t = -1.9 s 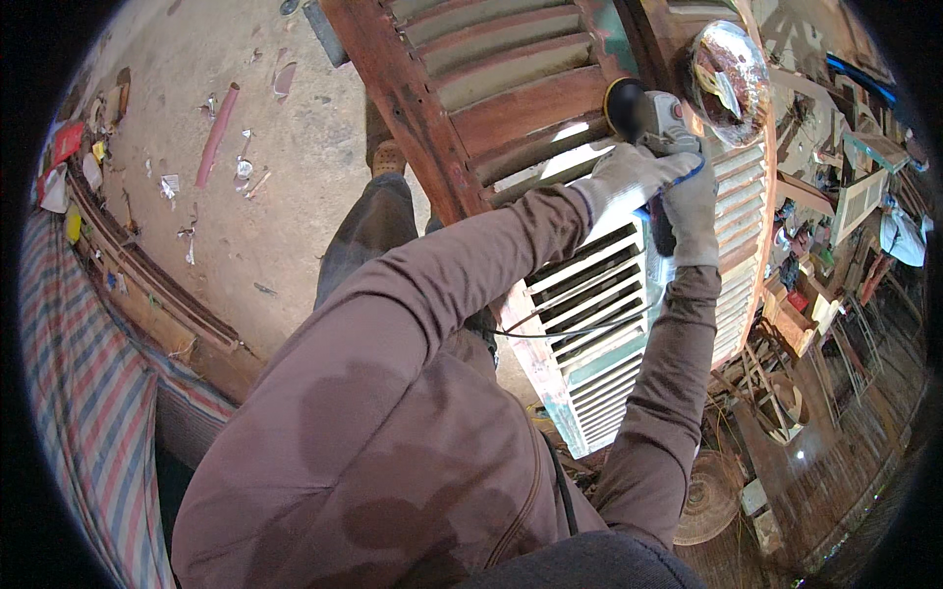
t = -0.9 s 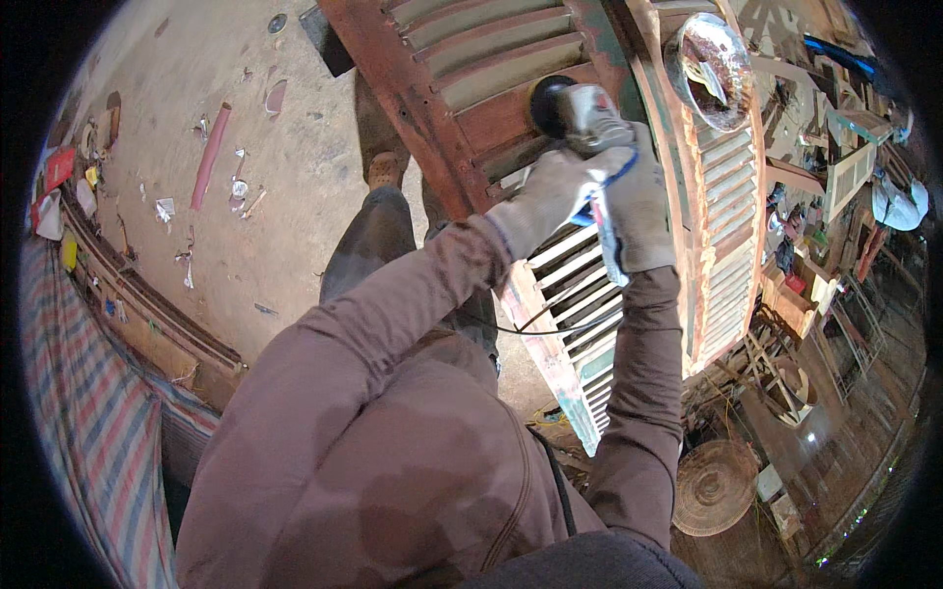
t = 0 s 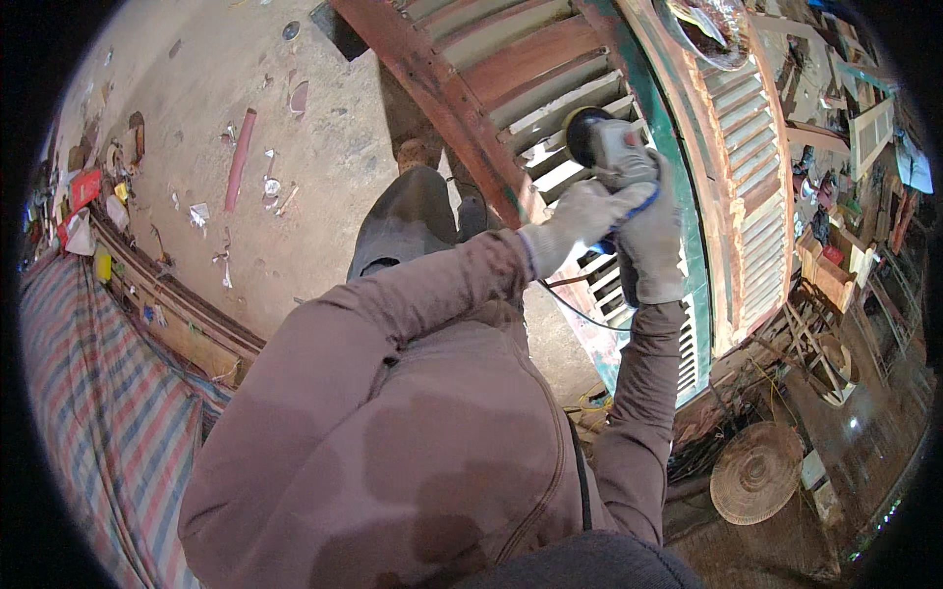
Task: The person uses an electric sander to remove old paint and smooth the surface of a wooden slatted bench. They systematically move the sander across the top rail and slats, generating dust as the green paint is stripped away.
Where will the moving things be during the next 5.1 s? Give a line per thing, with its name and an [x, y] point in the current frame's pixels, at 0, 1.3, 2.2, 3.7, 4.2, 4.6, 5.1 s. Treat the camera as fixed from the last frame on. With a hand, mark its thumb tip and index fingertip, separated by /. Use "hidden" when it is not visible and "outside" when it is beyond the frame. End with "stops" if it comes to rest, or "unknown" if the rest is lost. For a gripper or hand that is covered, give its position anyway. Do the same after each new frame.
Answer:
gray and blue electric disc sander: [623, 158] [645, 111] [622, 135] [670, 121] [574, 207] [669, 141] [617, 183]
left hand: [640, 191]/[631, 197] [674, 142]/[666, 151] [656, 178]/[645, 181] [694, 153]/[688, 160] [608, 232]/[595, 218] [699, 177]/[686, 183] [648, 226]/[639, 210]
right hand: [612, 184]/[645, 151] [644, 139]/[664, 107] [623, 172]/[641, 129] [664, 145]/[677, 126] [577, 236]/[600, 184] [669, 170]/[683, 146] [627, 214]/[643, 176]

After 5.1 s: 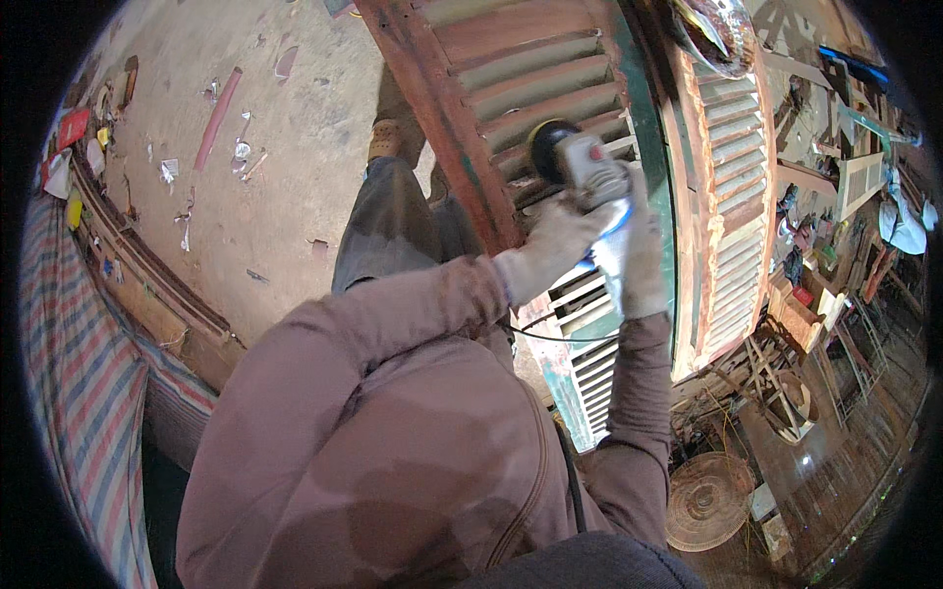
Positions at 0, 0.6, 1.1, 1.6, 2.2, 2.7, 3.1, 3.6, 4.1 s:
gray and blue electric disc sander: [594, 172] [615, 177] [645, 168] [621, 189] [552, 241] [672, 183] [569, 248] [659, 225] [617, 243]
left hand: [621, 223]/[614, 207] [648, 204]/[645, 205] [659, 215]/[660, 204] [642, 226]/[631, 221] [583, 271]/[574, 257] [680, 238]/[689, 226] [591, 284]/[587, 267] [673, 283]/[669, 268] [634, 290]/[633, 268]
right hand: [600, 206]/[623, 168] [624, 201]/[645, 171] [636, 197]/[664, 175] [612, 220]/[642, 189] [577, 270]/[596, 226] [662, 212]/[678, 199] [570, 272]/[603, 233] [653, 250]/[676, 231] [612, 269]/[640, 240]

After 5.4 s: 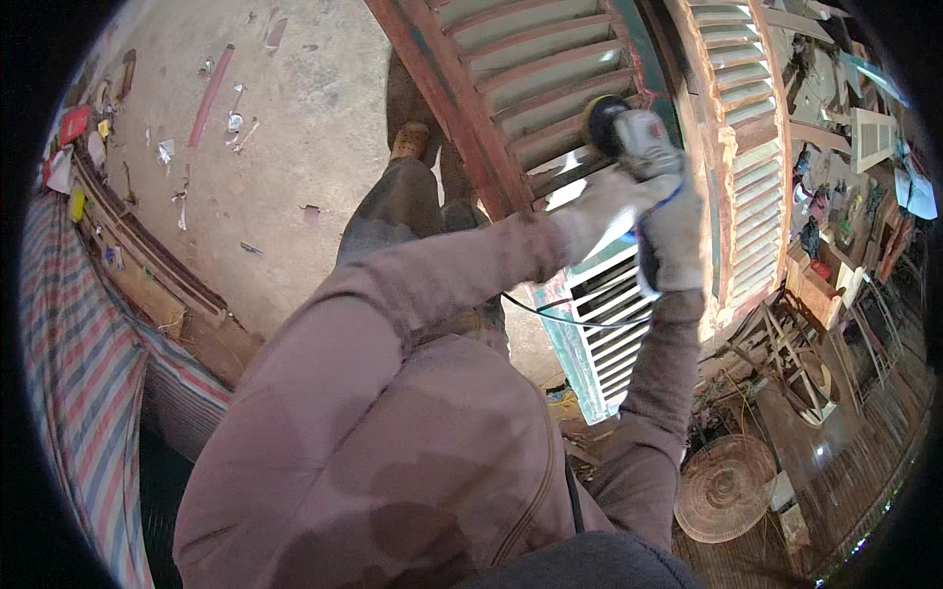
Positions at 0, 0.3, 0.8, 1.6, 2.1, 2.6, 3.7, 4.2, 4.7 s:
gray and blue electric disc sander: [647, 146] [600, 197] [649, 180] [677, 143] [607, 205] [644, 194] [586, 243] [614, 235] [666, 231]
left hand: [675, 185]/[664, 197] [620, 235]/[615, 218] [667, 223]/[658, 220] [684, 198]/[689, 184] [623, 241]/[623, 235] [665, 230]/[655, 233] [568, 245]/[587, 237] [634, 270]/[631, 256] [665, 285]/[657, 266]
right hand: [647, 180]/[668, 158] [608, 232]/[632, 188] [644, 213]/[669, 187] [676, 165]/[686, 152] [617, 237]/[638, 198] [640, 218]/[662, 195] [602, 267]/[614, 238] [619, 262]/[646, 230] [656, 260]/[684, 238]

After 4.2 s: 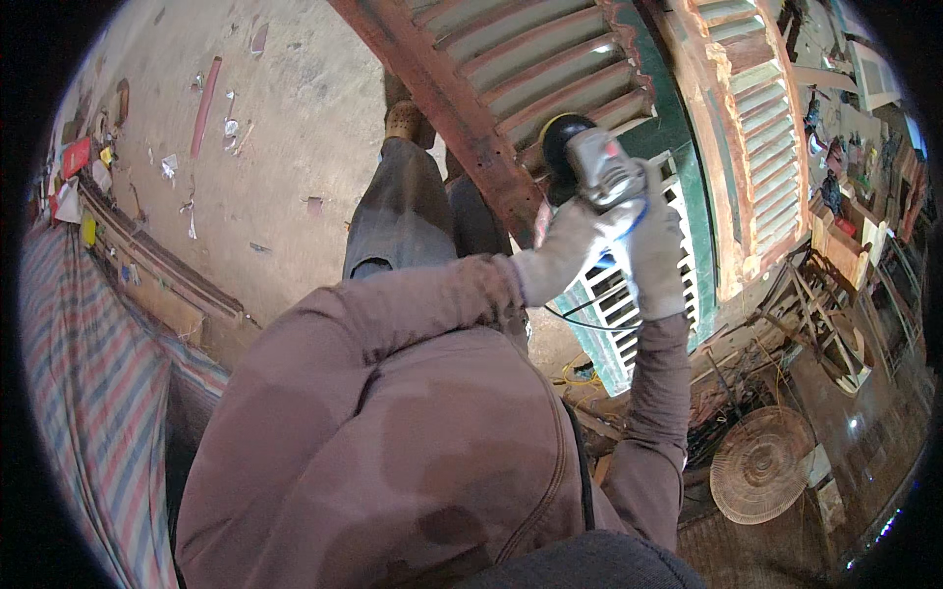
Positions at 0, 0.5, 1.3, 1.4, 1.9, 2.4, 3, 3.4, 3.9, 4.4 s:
gray and blue electric disc sander: [606, 169] [668, 163] [704, 166] [681, 168] [648, 180] [601, 199] [604, 215] [681, 192] [602, 206] [634, 182]
left hand: [635, 207]/[632, 196] [677, 227]/[666, 207] [723, 220]/[718, 186] [692, 226]/[687, 208] [671, 214]/[670, 223] [623, 232]/[621, 221] [619, 259]/[615, 239] [704, 239]/[697, 233] [631, 243]/[625, 224] [658, 230]/[652, 220]
right hand: [615, 199]/[640, 157] [661, 196]/[690, 169] [692, 191]/[707, 179] [675, 196]/[696, 176] [644, 209]/[669, 177] [622, 223]/[630, 188] [608, 251]/[635, 207] [672, 223]/[700, 197] [615, 236]/[636, 194] [631, 218]/[658, 185]

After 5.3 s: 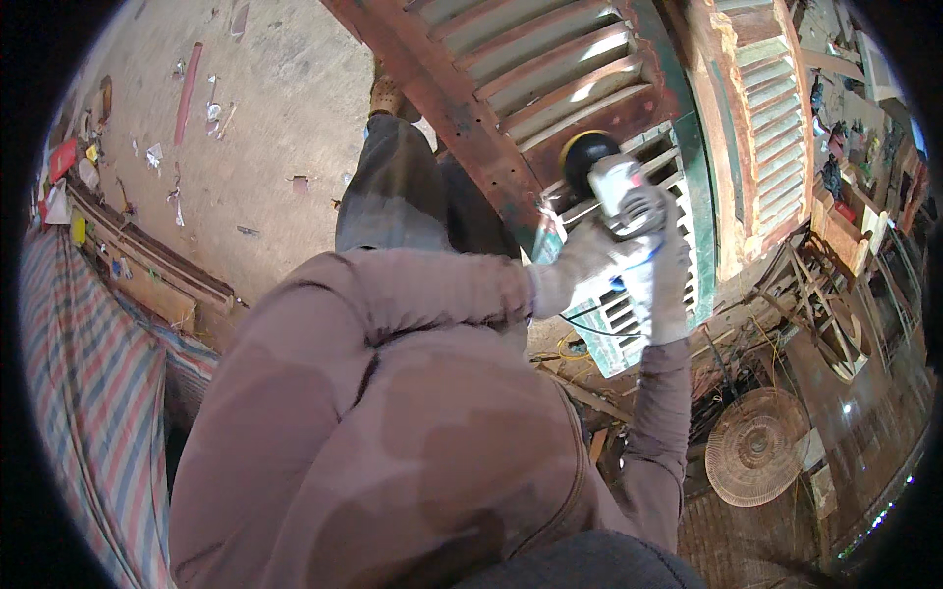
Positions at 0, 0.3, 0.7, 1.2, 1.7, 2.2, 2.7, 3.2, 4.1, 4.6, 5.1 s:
gray and blue electric disc sander: [623, 194] [709, 132] [706, 114] [593, 202] [529, 222] [564, 191] [633, 165] [627, 155] [540, 203] [508, 221] outside
left hand: [645, 248]/[634, 227] [737, 172]/[736, 167] [702, 182]/[723, 147] [591, 259]/[600, 242] [509, 265]/[508, 267] [548, 218]/[531, 227] [623, 183]/[588, 186] [609, 174]/[591, 180] [518, 218]/[505, 228] [481, 255]/[473, 252] outside/[597, 6]
right hand: [622, 230]/[656, 191] [691, 165]/[709, 150] [683, 146]/[705, 127] [564, 228]/[624, 209] [486, 206]/[547, 253] [525, 165]/[563, 229] [610, 139]/[636, 187] [606, 140]/[632, 187] [524, 168]/[541, 236] [481, 210]/[514, 253] outside/[642, 17]

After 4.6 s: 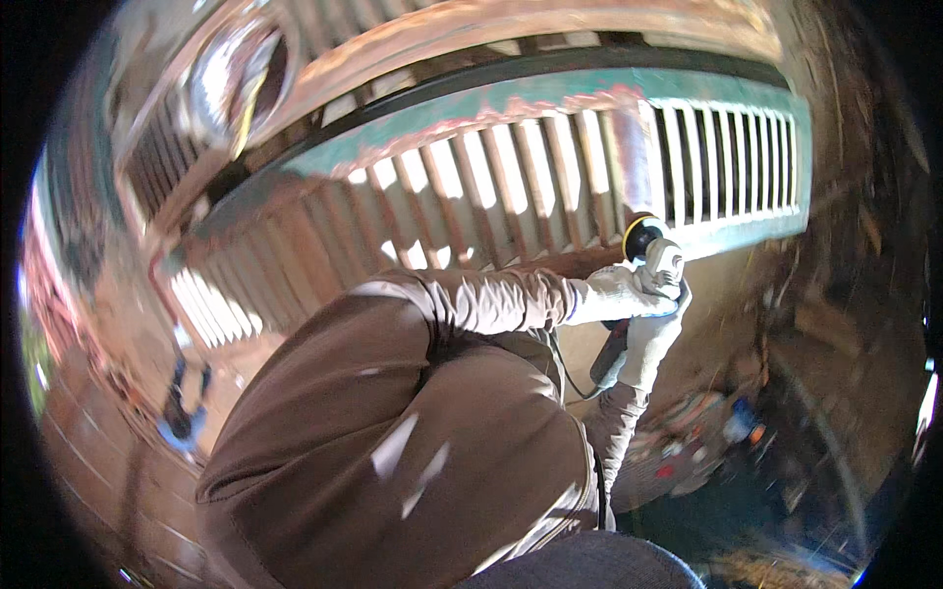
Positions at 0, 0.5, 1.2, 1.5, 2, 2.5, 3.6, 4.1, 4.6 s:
gray and blue electric disc sander: [660, 268] [498, 111] [624, 85] [484, 100] [623, 81] [597, 86] [624, 92] [605, 83] [517, 74]
left hand: [668, 307]/[663, 302] [516, 129]/[536, 150] [657, 106]/[663, 118] [508, 108]/[533, 109] [642, 101]/[643, 120] [622, 116]/[621, 123] [646, 121]/[655, 138] [627, 109]/[636, 125] [554, 99]/[557, 93]
right hand: [645, 280]/[680, 272] [506, 138]/[543, 97] [629, 106]/[647, 91] [503, 110]/[529, 85] [620, 103]/[636, 87] [594, 109]/[612, 86] [624, 120]/[632, 103] [608, 111]/[624, 94] [528, 94]/[545, 78]

